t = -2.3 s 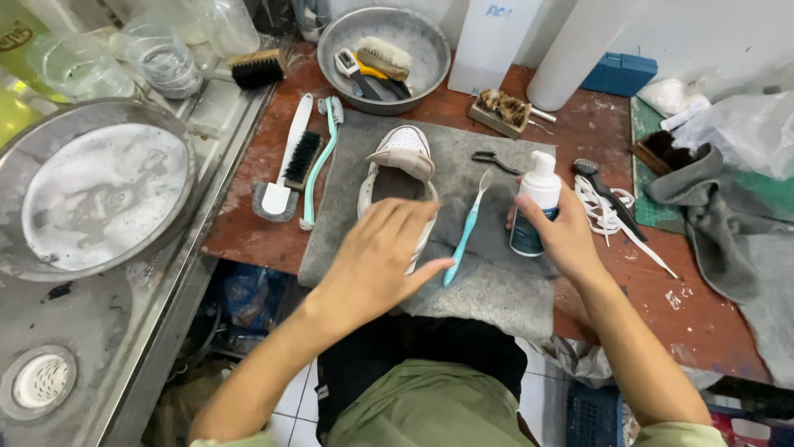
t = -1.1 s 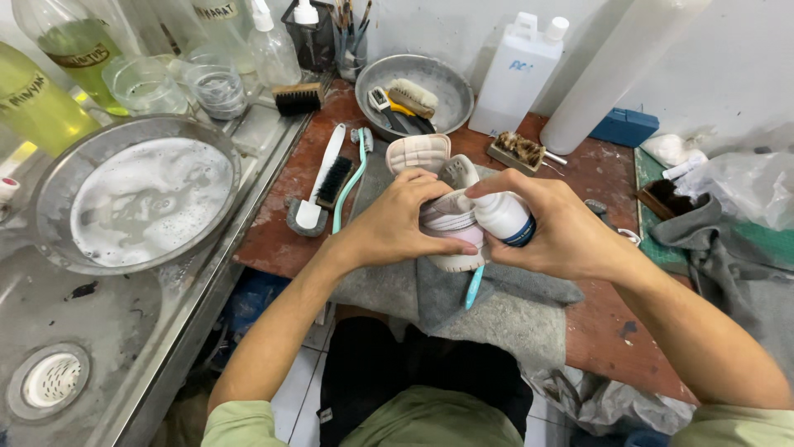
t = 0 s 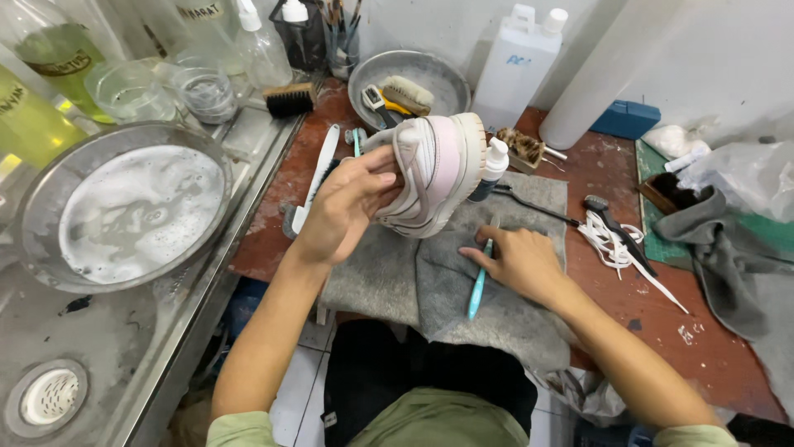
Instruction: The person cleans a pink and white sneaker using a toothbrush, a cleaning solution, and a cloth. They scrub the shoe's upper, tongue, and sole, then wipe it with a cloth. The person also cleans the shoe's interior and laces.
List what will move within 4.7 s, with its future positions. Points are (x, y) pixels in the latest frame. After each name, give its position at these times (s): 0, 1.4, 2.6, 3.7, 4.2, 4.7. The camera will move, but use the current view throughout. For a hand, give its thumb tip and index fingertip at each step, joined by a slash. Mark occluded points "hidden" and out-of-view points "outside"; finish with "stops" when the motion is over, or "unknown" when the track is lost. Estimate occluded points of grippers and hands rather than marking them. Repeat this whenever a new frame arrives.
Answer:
pink and white sneaker: (429, 174) (460, 236) (492, 257) (478, 252) (505, 267) (505, 268)
turquoise and white toothbrush: (480, 276) (590, 196) (575, 192) (604, 200) (556, 179) (565, 162)
left hand: (399, 181)/(426, 152) (466, 248)/(481, 242) (500, 271)/(490, 281) (464, 247)/(467, 260) (499, 267)/(493, 280) (495, 272)/(500, 271)
right hand: (468, 260)/(484, 252) (558, 253)/(541, 216) (561, 187)/(568, 178) (554, 209)/(553, 212) (550, 171)/(544, 172) (564, 157)/(558, 151)

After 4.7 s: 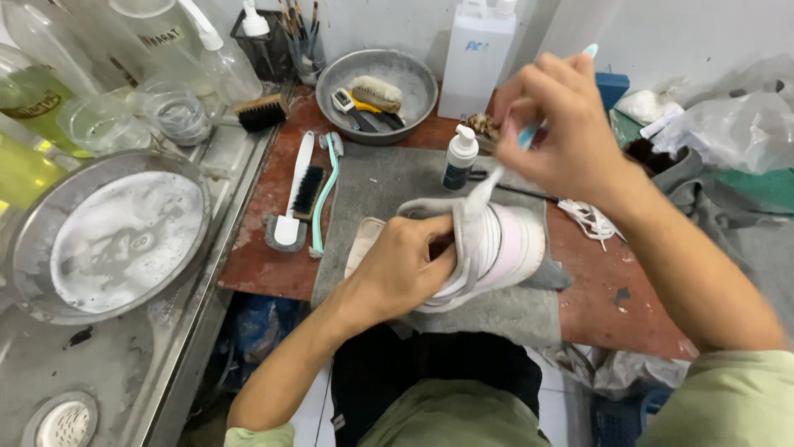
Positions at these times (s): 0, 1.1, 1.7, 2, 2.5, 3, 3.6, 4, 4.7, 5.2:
pink and white sneaker: (478, 251) (434, 228) (421, 222) (421, 221) (421, 225) (421, 225) (417, 289) (417, 305) (407, 291) (360, 222)
turquoise and white toothbrush: (526, 139) (516, 194) (467, 195) (471, 209) (487, 196) (518, 149) (388, 253) (373, 235) (408, 204) (428, 209)
small dark gray cloth: (548, 274) (548, 274) (548, 274) (548, 274) (548, 274) (548, 274) (548, 274) (548, 274) (548, 274) (467, 258)
left hand: (465, 256)/(472, 254) (420, 184)/(432, 197) (389, 178)/(410, 183) (385, 179)/(407, 184) (388, 181)/(413, 188) (393, 221)/(409, 206) (433, 349)/(435, 339) (427, 368)/(427, 362) (413, 343)/(408, 342) (366, 251)/(360, 237)
right hand: (519, 135)/(511, 130) (457, 232)/(459, 249) (454, 223)/(445, 230) (479, 194)/(476, 199) (484, 179)/(479, 181) (542, 101)/(543, 108) (432, 239)/(417, 237) (408, 236)/(396, 228) (429, 203)/(434, 188) (532, 236)/(534, 235)

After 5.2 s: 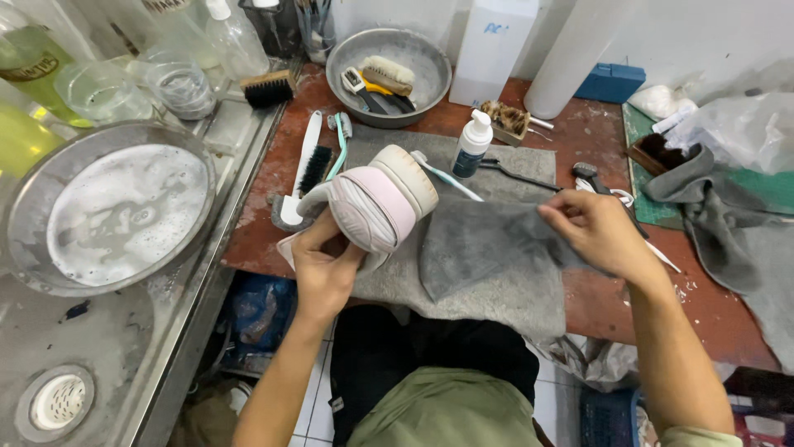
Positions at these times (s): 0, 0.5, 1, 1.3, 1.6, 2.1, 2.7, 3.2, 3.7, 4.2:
pink and white sneaker: (372, 204) (368, 181) (375, 178) (382, 177) (398, 185) (381, 211) (372, 219) (391, 188) (433, 218) (427, 233)
small dark gray cloth: (490, 242) (574, 141) (582, 115) (551, 161) (541, 162) (501, 127) (416, 184) (473, 143) (431, 174) (390, 181)
small white sponge block: hidden (646, 111) (588, 133) (543, 180) (521, 196) (528, 239) (539, 300) stops
left hand: (377, 233)/(372, 219) (359, 206)/(363, 205) (368, 208)/(371, 207) (374, 212)/(370, 190) (405, 217)/(404, 193) (451, 239)/(450, 213) (452, 238)/(460, 240) (434, 206)/(441, 190) (437, 242)/(438, 242) (438, 262)/(433, 248)
right hand: (543, 226)/(545, 225) (603, 94)/(617, 115) (618, 42)/(617, 69) (567, 91)/(582, 107) (528, 130)/(536, 132) (432, 187)/(437, 179) (406, 189)/(426, 189) (455, 217)/(450, 157) (372, 190)/(372, 179) (375, 214)/(373, 205)

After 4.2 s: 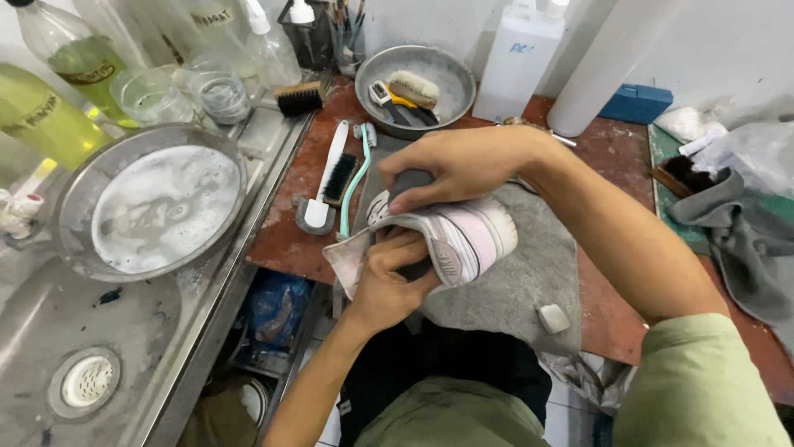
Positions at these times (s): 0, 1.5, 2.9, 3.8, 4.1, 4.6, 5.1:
pink and white sneaker: (444, 241) (358, 179) (402, 197) (425, 157) (431, 156) (433, 162) (426, 151)
foam cleaner pump bottle: (512, 145) (512, 145) (527, 118) (521, 213) (522, 209) (455, 217) (441, 199)
small dark gray cloth: (412, 189) (515, 220) stops
left hand: (454, 271)/(450, 256) (317, 181)/(326, 166) (341, 206)/(354, 237) (371, 163)/(422, 158) (372, 162)/(417, 183) (369, 169)/(441, 149) (356, 164)/(422, 139)
right hand: (395, 219)/(394, 212) (522, 284)/(535, 245) (505, 135)/(527, 115) (519, 234)/(531, 185) (502, 253)/(534, 156) (454, 239)/(422, 191) (444, 222)/(408, 165)

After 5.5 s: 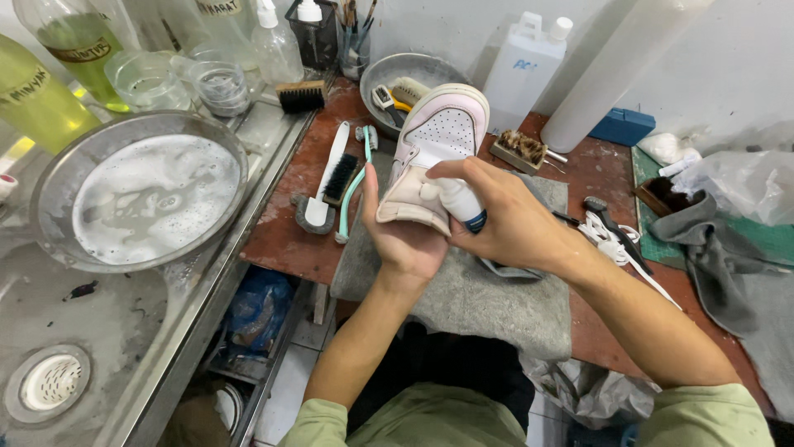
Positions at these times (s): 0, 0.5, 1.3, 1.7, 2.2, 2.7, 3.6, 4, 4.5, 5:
pink and white sneaker: (431, 154) (430, 158) (351, 209) (262, 278) (218, 332) (196, 350) (220, 318) (373, 173) (452, 149) (450, 148)
foam cleaner pump bottle: (460, 202) (468, 198) (488, 150) (495, 142) stops
white long-handled brush with gray head: (328, 179) (328, 179) (328, 179) (328, 179) (327, 179) (285, 116) (261, 143) (512, 85) (523, 167) (522, 138)
left hand: (362, 162)/(428, 141) (364, 162)/(430, 143) (267, 220)/(351, 194) (151, 312)/(247, 250) (114, 390)/(203, 308) (108, 421)/(186, 339) (111, 394)/(201, 293) (292, 198)/(349, 155) (402, 167)/(472, 154) (407, 157)/(483, 158)
right hand: (454, 227)/(426, 176) (453, 224)/(433, 164) (462, 141)/(504, 89) (344, 185)/(339, 178) (328, 201)/(306, 207) (237, 153)/(238, 139) (165, 98)/(167, 127) (515, 66)/(518, 34) (466, 257)/(454, 230) (452, 223)/(451, 200)

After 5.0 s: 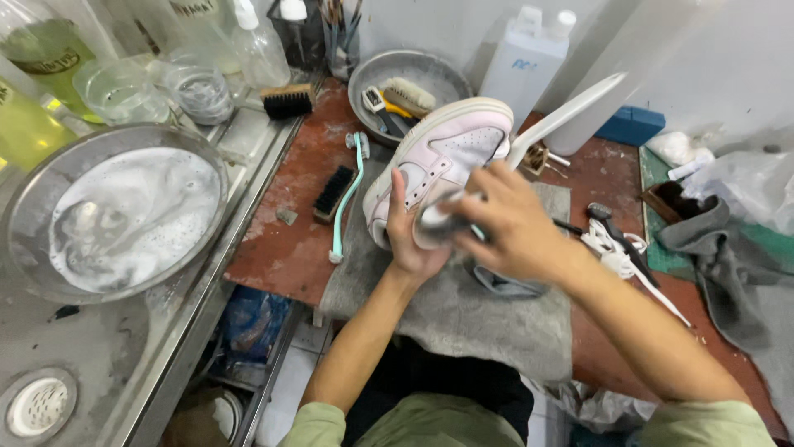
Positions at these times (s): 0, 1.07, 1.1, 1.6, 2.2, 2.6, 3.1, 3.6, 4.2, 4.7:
pink and white sneaker: (438, 164) (425, 151) (426, 149) (429, 149) (429, 154) (433, 156) (419, 162) (422, 167) (428, 170) (430, 174)
white long-handled brush with gray head: (515, 155) (505, 148) (486, 161) (513, 129) (486, 165) (518, 130) (509, 154) (485, 183) (510, 131) (476, 182)
left hand: (392, 175)/(473, 174) (335, 156)/(440, 139) (336, 154)/(445, 141) (364, 171)/(447, 166) (339, 160)/(441, 144) (351, 167)/(446, 153) (325, 174)/(417, 147) (325, 170)/(430, 150) (352, 195)/(435, 167) (350, 179)/(436, 149)
right hand: (439, 248)/(439, 222) (440, 245)/(425, 220) (431, 259)/(416, 235) (427, 223)/(428, 200) (423, 268)/(421, 244) (434, 221)/(434, 197) (442, 258)/(431, 238) (432, 285)/(421, 265) (439, 228)/(434, 207) (423, 284)/(415, 261)

